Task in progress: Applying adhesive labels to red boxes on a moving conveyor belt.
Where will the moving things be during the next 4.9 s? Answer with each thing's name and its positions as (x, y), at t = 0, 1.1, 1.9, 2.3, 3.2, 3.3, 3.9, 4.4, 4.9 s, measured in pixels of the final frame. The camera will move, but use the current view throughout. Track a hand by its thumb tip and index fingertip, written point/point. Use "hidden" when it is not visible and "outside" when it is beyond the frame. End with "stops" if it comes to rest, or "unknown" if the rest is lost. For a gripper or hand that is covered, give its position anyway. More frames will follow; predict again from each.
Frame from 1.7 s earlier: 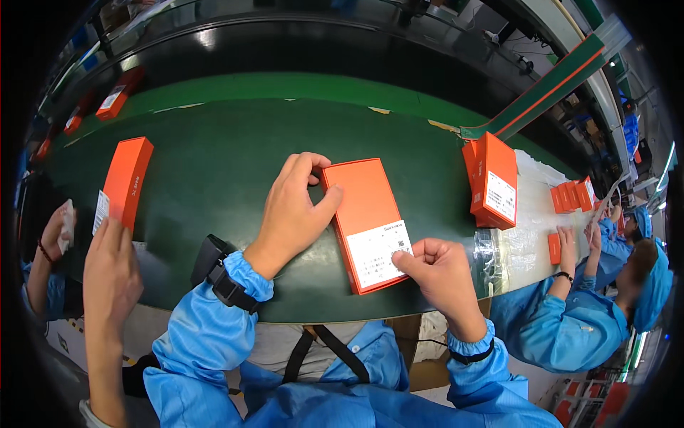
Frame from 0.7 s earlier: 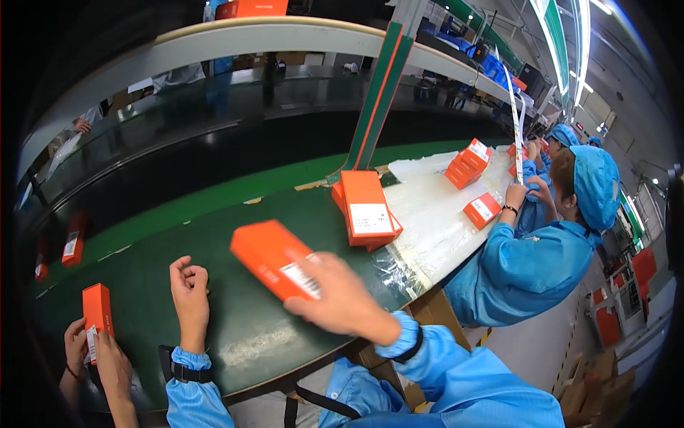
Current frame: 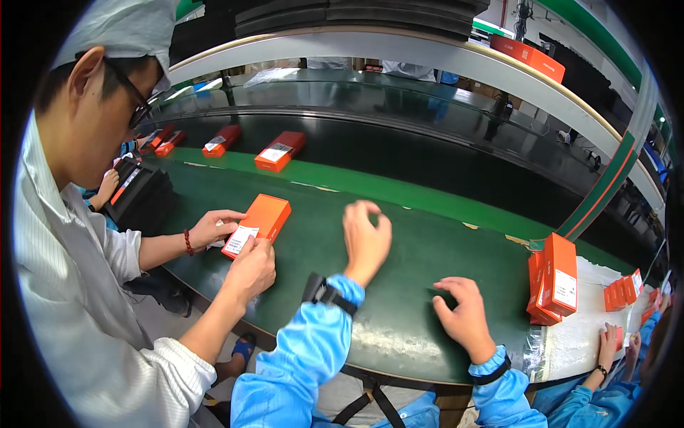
red box: (280, 151) (394, 189) (444, 310) stops
white printed label: (275, 152) (401, 200) (480, 358) (498, 402) (513, 402) (501, 363) (437, 330) stops
left hand: (379, 217)/(373, 211) (390, 213)/(366, 188) (446, 360)/(446, 361) (472, 404)/(475, 409) (480, 390)/(479, 384) (465, 363)/(461, 361) (408, 250)/(406, 249) (422, 271)/(419, 271) (432, 296)/(427, 281)
right hand: (438, 302)/(439, 289) (438, 288)/(437, 284) (475, 361)/(484, 345) (484, 412)/(505, 368) (498, 396)/(523, 358) (481, 372)/(523, 331) (452, 333)/(451, 337) stops

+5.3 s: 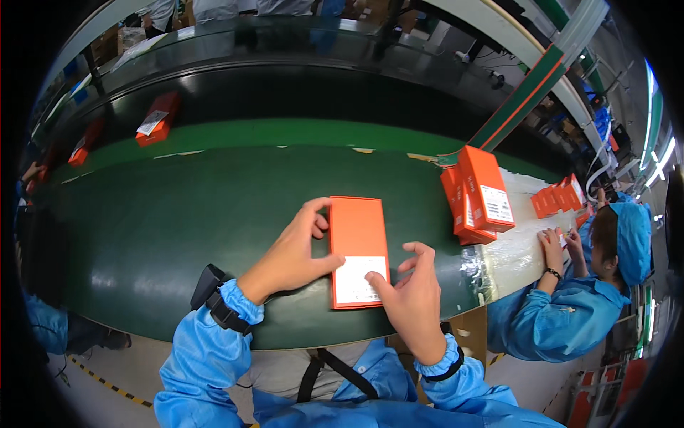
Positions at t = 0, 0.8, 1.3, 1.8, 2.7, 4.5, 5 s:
red box: (359, 253) (517, 179) (499, 183) (499, 183) hidden hidden hidden
white printed label: (360, 279) (525, 203) (515, 198) hidden hidden hidden hidden
red box: (157, 119) (157, 119) (188, 105) (331, 217) (327, 218) (327, 218) (338, 221)
white printed label: (152, 122) (152, 122) (180, 102) (339, 256) (372, 226) (333, 236) (339, 246)
left hand: (342, 261)/(330, 203) (198, 149)/(169, 136) (203, 132)/(185, 119) (303, 229)/(303, 210) (343, 231)/(347, 233) (285, 199)/(284, 191) (302, 218)/(309, 212)
right hand: (377, 276)/(404, 250) (508, 215)/(523, 180) (381, 281)/(382, 270) (371, 283)/(368, 268) (360, 226)/(353, 219) (350, 239)/(355, 245) (359, 244)/(363, 250)

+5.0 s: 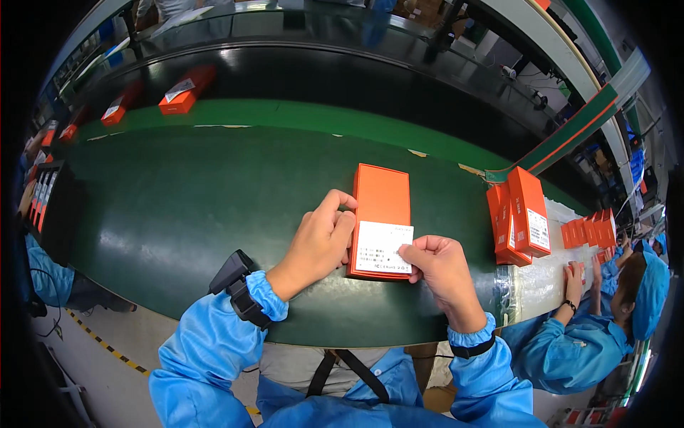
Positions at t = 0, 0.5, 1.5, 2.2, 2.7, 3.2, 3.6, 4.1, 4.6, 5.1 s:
red box: (382, 220) (382, 223) (379, 223) (377, 223) (382, 214) (534, 219) stops
white printed label: (385, 247) (384, 248) (381, 248) (379, 250) (377, 242) (536, 232) (546, 238) stops
red box: (186, 91) (186, 91) (186, 91) (186, 91) (186, 91) (186, 91) (274, 80) (375, 227) (364, 235) (364, 235)
white printed label: (180, 91) (180, 91) (180, 91) (180, 91) (180, 91) (180, 91) (281, 74) (430, 273) (437, 347) (410, 325)
left hand: (350, 213)/(356, 208) (352, 218)/(357, 210) (361, 238)/(351, 209) (344, 209)/(342, 196) (314, 186)/(311, 175) (271, 119)/(241, 91) (274, 112)/(251, 95) (363, 280)/(345, 254) (421, 233)/(418, 213) (412, 240)/(403, 242)
right hand: (401, 248)/(404, 254) (400, 247)/(403, 254) (393, 247)/(399, 255) (369, 249)/(405, 219) (351, 250)/(396, 197) (528, 231)/(547, 214) (450, 245)/(468, 218) (373, 250)/(387, 237) (427, 240)/(434, 233) (422, 243)/(420, 238)

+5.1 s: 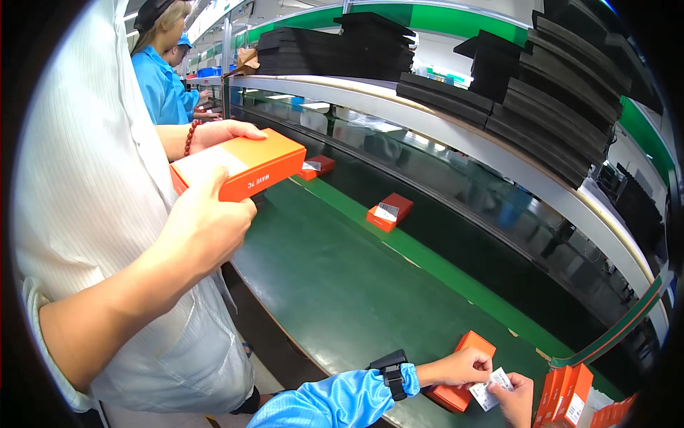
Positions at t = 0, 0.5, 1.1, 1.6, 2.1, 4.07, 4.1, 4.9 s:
red box: (462, 370) (462, 370) (462, 370) (462, 370) (462, 370) (471, 371) (471, 371) (478, 360)
white printed label: (491, 389) (501, 379) outside hidden (506, 419) (473, 382) (473, 382) (480, 375)
left hand: (490, 379)/(484, 379) (472, 376)/(482, 378) (486, 420)/outside outside (458, 341)/(460, 336) (459, 373)/(466, 334) (459, 374)/(466, 334) (464, 331)/(460, 314)
right hand: (494, 384)/(494, 382) (474, 384)/(475, 382) outside/(500, 419) unknown

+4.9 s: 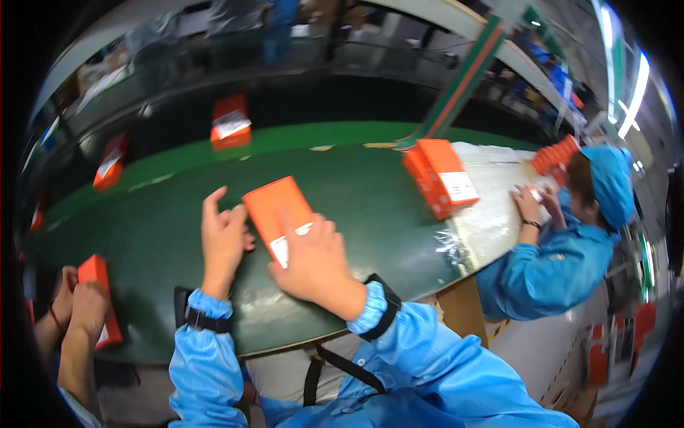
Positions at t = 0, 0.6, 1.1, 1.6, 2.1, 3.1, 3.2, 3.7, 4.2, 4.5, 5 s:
red box: (284, 223) (449, 164) (439, 177) stops
white printed label: (291, 244) (458, 174) (453, 188) stops
red box: (231, 122) (231, 122) (259, 113) (253, 179) (261, 214) stops
white printed label: (231, 125) (231, 125) (265, 121) (247, 193) (216, 226) (369, 314) (390, 313) (426, 333) (463, 344) (479, 320) (433, 322)
left hand: (244, 206)/(230, 190) (257, 217)/(250, 206) (286, 133)/(260, 117) (262, 219)/(237, 190) (212, 232)/(198, 218) (346, 318)/(349, 321) (365, 311)/(368, 316) (394, 341)/(394, 343) (453, 334)/(457, 336) (455, 324)/(457, 329) (419, 317)/(412, 310)
right hand: (277, 267)/(289, 208) (447, 187)/(453, 158) (318, 220)/(314, 206) (314, 205)/(313, 197) (309, 236)/(307, 228) (368, 315)/(349, 282) (383, 314)/(371, 284) (411, 336)/(396, 309) (461, 339)/(461, 328) (493, 316)/(493, 314) (432, 307)/(427, 287)

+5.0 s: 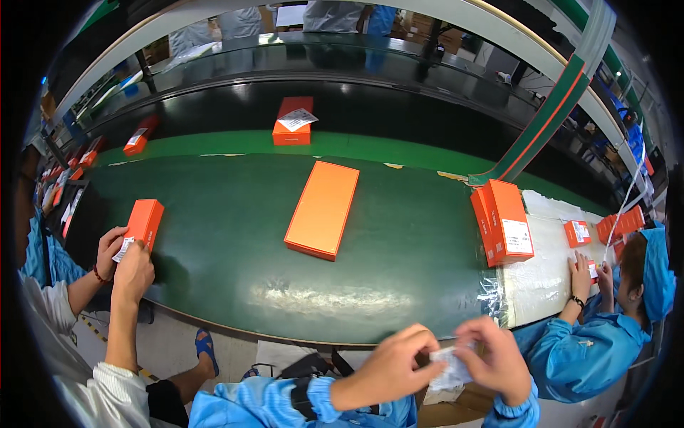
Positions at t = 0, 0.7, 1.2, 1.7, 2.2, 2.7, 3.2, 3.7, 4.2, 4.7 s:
red box: (322, 210) (330, 214) (334, 211) (333, 210) (333, 211) (325, 211) (325, 211) (329, 214) (467, 214) (510, 218)
white printed label: (452, 367) (355, 229) (343, 235) (342, 234) (338, 234) (329, 233) (326, 231) (328, 233) (472, 240) (519, 236)
left hand: (440, 357)/(436, 348) (301, 205)/(297, 211) (308, 214)/(307, 217) (308, 215)/(307, 217) (320, 224)/(308, 216) (253, 173)/(259, 183) (329, 226)/(329, 225) (325, 213)/(304, 178) (392, 267)/(397, 240) (326, 219)/(327, 217)
right hand: (457, 352)/(460, 331) (374, 220)/(378, 226) (354, 227)/(360, 231) (353, 226)/(359, 230) (350, 227)/(357, 232) (365, 222)/(377, 227) (365, 231)/(365, 227) (378, 235)/(379, 234) (477, 241)/(487, 218) (439, 184)/(454, 165)

